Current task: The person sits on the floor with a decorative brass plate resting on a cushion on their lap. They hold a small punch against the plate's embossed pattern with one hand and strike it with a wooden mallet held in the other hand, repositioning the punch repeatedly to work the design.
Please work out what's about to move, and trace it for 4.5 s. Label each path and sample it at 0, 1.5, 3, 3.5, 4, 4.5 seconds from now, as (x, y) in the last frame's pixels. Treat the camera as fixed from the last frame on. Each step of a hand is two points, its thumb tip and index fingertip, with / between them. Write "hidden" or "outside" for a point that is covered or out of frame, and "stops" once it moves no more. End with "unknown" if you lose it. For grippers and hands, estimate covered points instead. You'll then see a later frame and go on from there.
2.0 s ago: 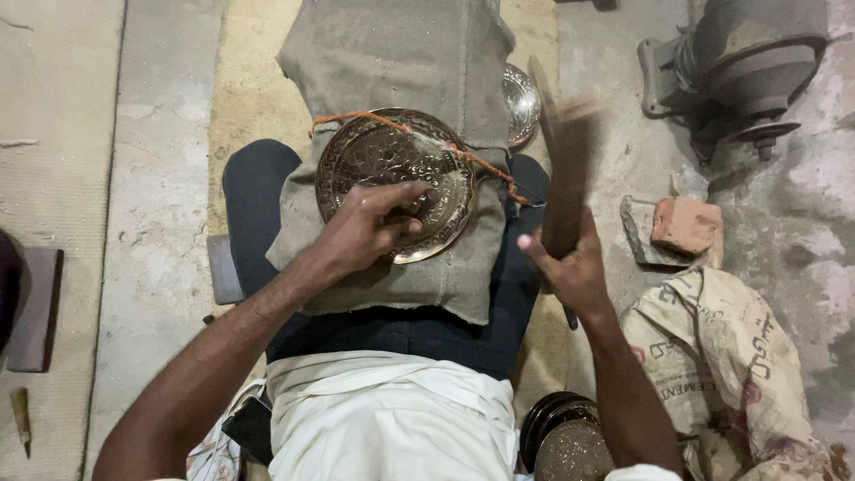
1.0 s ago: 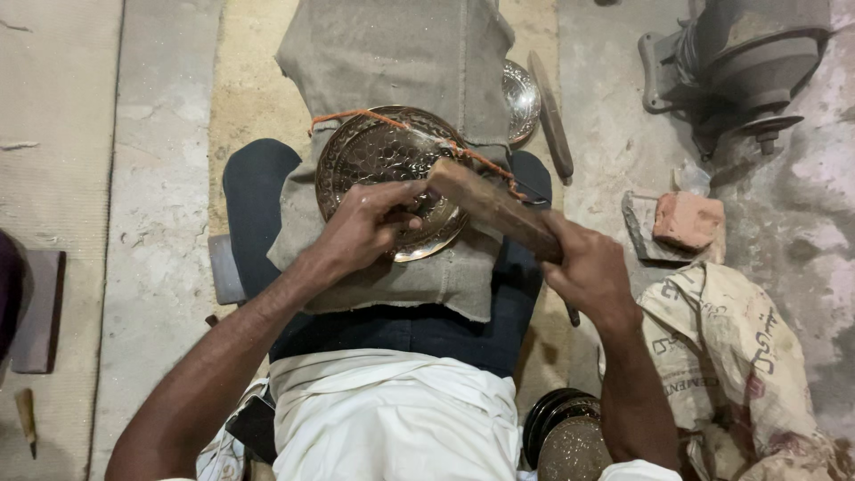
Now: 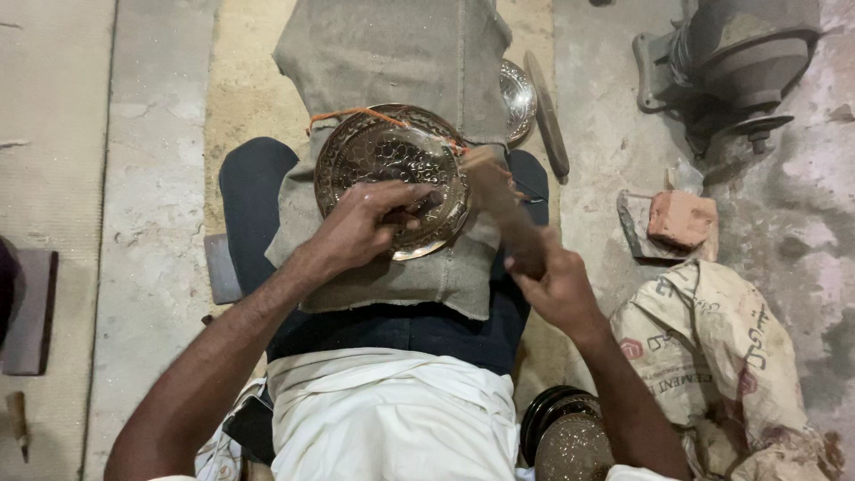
wooden mallet stick: (510, 220) (491, 201) (472, 175) (468, 166) (473, 155) (472, 191)
small metal punch: (427, 200) (410, 206) (403, 197) (406, 195) (406, 194) (401, 202)
left hand: (412, 221)/(436, 191) (417, 223)/(428, 205) (409, 214)/(415, 193) (398, 216)/(411, 191) (399, 215)/(408, 187) (401, 215)/(413, 203)
right hand: (512, 267)/(517, 236) (533, 236)/(524, 192) (530, 196)/(505, 171) (514, 199)/(497, 165) (507, 210)/(499, 158) (524, 212)/(503, 187)

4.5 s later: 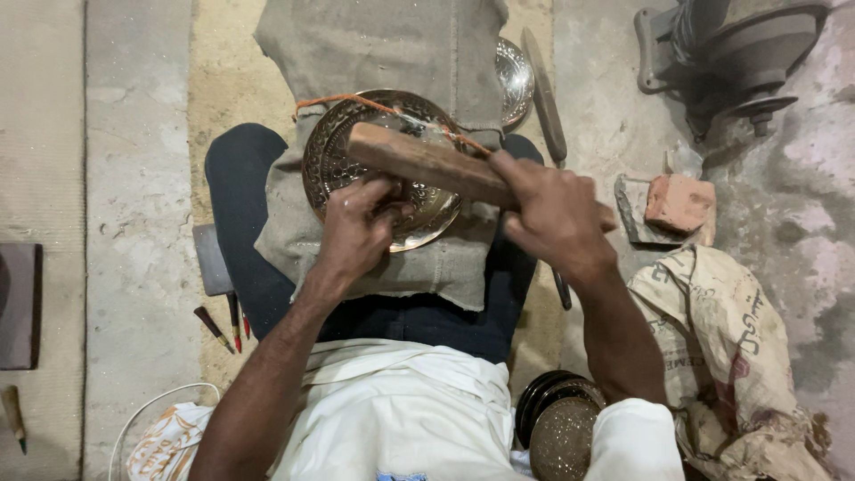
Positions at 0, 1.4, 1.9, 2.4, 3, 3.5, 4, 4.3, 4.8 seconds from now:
wooden mallet stick: (468, 176) (477, 162) (461, 144) (460, 138) (470, 159) (461, 148) (464, 159) (473, 140) (453, 158)
small metal punch: (395, 188) (389, 179) (395, 178) (396, 179) (397, 182) (396, 179) (363, 178) (386, 180) (383, 186)
left hand: (395, 202)/(408, 190) (391, 200)/(400, 175) (406, 195)/(404, 175) (409, 196)/(404, 180) (400, 190)/(404, 173) (404, 197)/(402, 177) (371, 197)/(381, 171) (387, 198)/(401, 176) (379, 203)/(398, 182)
right hand: (520, 198)/(499, 172) (525, 192)/(507, 155) (516, 165)/(503, 133) (518, 181)/(502, 144) (518, 178)/(506, 155) (509, 175)/(496, 141) (517, 185)/(501, 137) (490, 194)/(499, 143) (488, 183)/(480, 143)

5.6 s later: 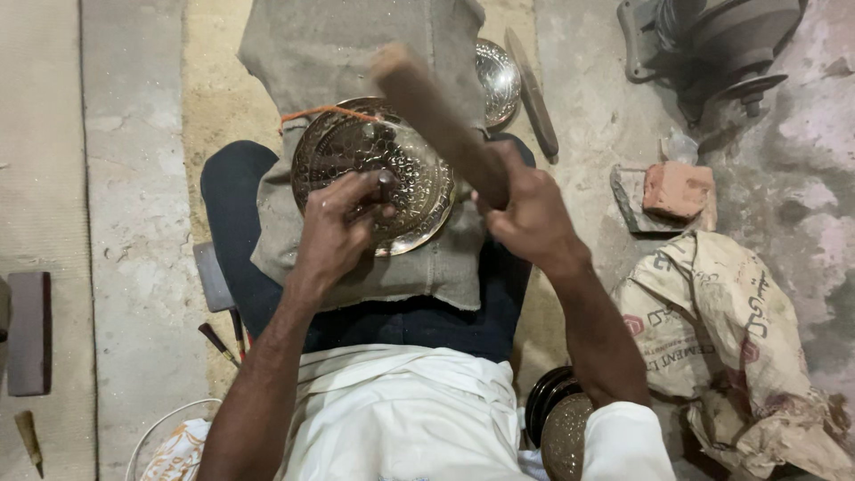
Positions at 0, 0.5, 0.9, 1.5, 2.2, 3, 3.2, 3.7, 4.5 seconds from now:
wooden mallet stick: (457, 143) (446, 161) (456, 149) (461, 176) (501, 258) (536, 254) (504, 255) (516, 256) (514, 257)
small metal punch: (383, 184) (382, 183) (386, 185) (383, 190) (424, 192) (424, 192) (426, 191) stops
left hand: (379, 206)/(389, 186) (375, 207)/(389, 176) (382, 207)/(391, 182) (386, 203)/(391, 191) (406, 198)/(436, 189) stops
right hand: (494, 204)/(480, 155) (503, 212)/(491, 156) (491, 201)/(474, 159) (519, 200)/(502, 176) (487, 296)/(489, 274) (502, 297)/(516, 274) (486, 296)/(496, 276) (490, 301)/(526, 269) (480, 307)/(523, 274)

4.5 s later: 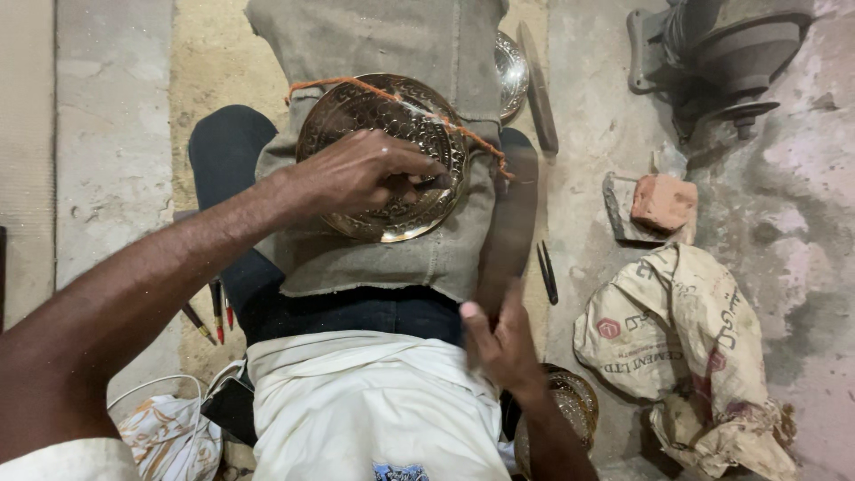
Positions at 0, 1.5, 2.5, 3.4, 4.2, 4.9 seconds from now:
wooden mallet stick: (505, 254) (489, 261) (484, 266) (510, 257) (521, 231) (473, 242)
small metal punch: (430, 180) (415, 178) (418, 177) (420, 158) (411, 157) (411, 157)
left hand: (400, 185)/(440, 177) (400, 184)/(431, 178) (402, 181)/(432, 179) (414, 174)/(442, 160) (410, 177)/(429, 152) (407, 176)/(426, 160)
right hand: (467, 301)/(512, 272) (468, 307)/(480, 294) (466, 312)/(467, 305) (479, 306)/(483, 282) (483, 286)/(487, 273) (466, 296)/(478, 290)

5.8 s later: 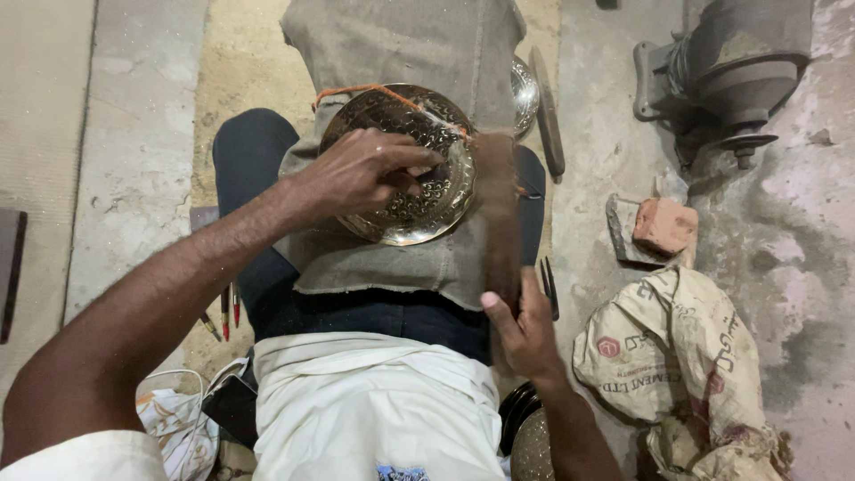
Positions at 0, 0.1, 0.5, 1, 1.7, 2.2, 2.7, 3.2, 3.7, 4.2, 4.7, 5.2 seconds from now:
wooden mallet stick: (501, 247) (497, 251) (524, 227) (566, 189) (500, 155) (525, 203) (535, 282) (500, 272) (497, 264) (497, 264) (507, 264) (550, 240)
small metal punch: (427, 164) (428, 165) (427, 162) (403, 163) (402, 158) (423, 159) (438, 186) (427, 174) (432, 177) (435, 178) (439, 180) (399, 141)
left hand: (418, 186)/(438, 166) (419, 184)/(441, 167) (423, 183)/(442, 162) (402, 183)/(413, 158) (398, 178)/(409, 153) (413, 173)/(440, 160) (425, 194)/(433, 199) (413, 182)/(441, 181) (414, 180)/(447, 184) (416, 188)/(447, 180) (422, 190)/(453, 184) (404, 164)/(415, 147)
right hand: (489, 297)/(495, 280) (478, 299)/(503, 269) (505, 281)/(513, 252) (509, 248)/(537, 225) (547, 206)/(536, 160) (490, 266)/(520, 226) (483, 317)/(495, 299) (471, 312)/(474, 300) (467, 306)/(480, 294) (475, 304)/(485, 290) (473, 306)/(515, 282) (514, 290)/(521, 271)

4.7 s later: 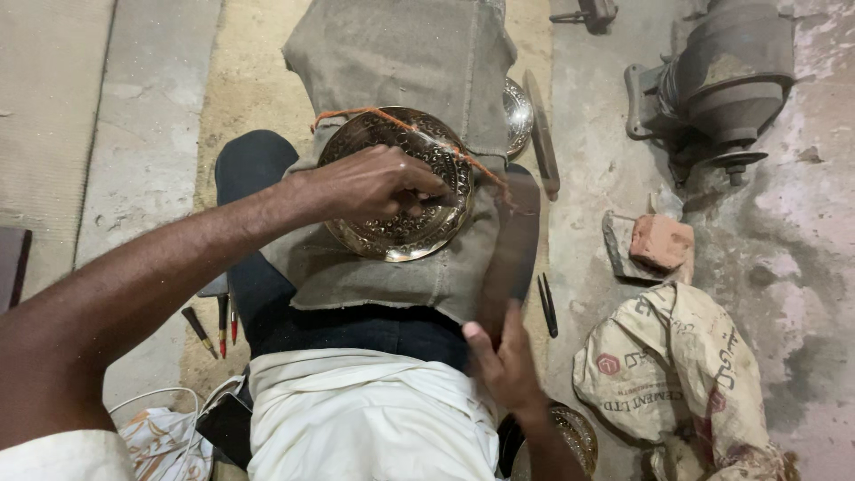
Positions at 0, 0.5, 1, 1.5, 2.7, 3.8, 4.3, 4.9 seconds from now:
wooden mallet stick: (505, 281) (546, 256) (490, 185) (498, 168) (453, 161) (452, 160) (447, 173) (489, 178)
small metal punch: (436, 198) (397, 160) (387, 193) (386, 197) (387, 192) (390, 192) (292, 174) (382, 183)
left hand: (419, 207)/(450, 201) (401, 182)/(412, 166) (406, 204)/(399, 184) (387, 204)/(400, 192) (399, 207)/(393, 190) (403, 210)/(399, 191) (326, 191)/(301, 153) (395, 218)/(398, 186)
right hand: (471, 323)/(513, 298) (511, 306)/(518, 287) (531, 200)/(523, 167) (513, 187)/(510, 160) (494, 174)/(477, 152) (503, 182)/(490, 159) (462, 219)/(475, 187) (475, 231)/(495, 202)

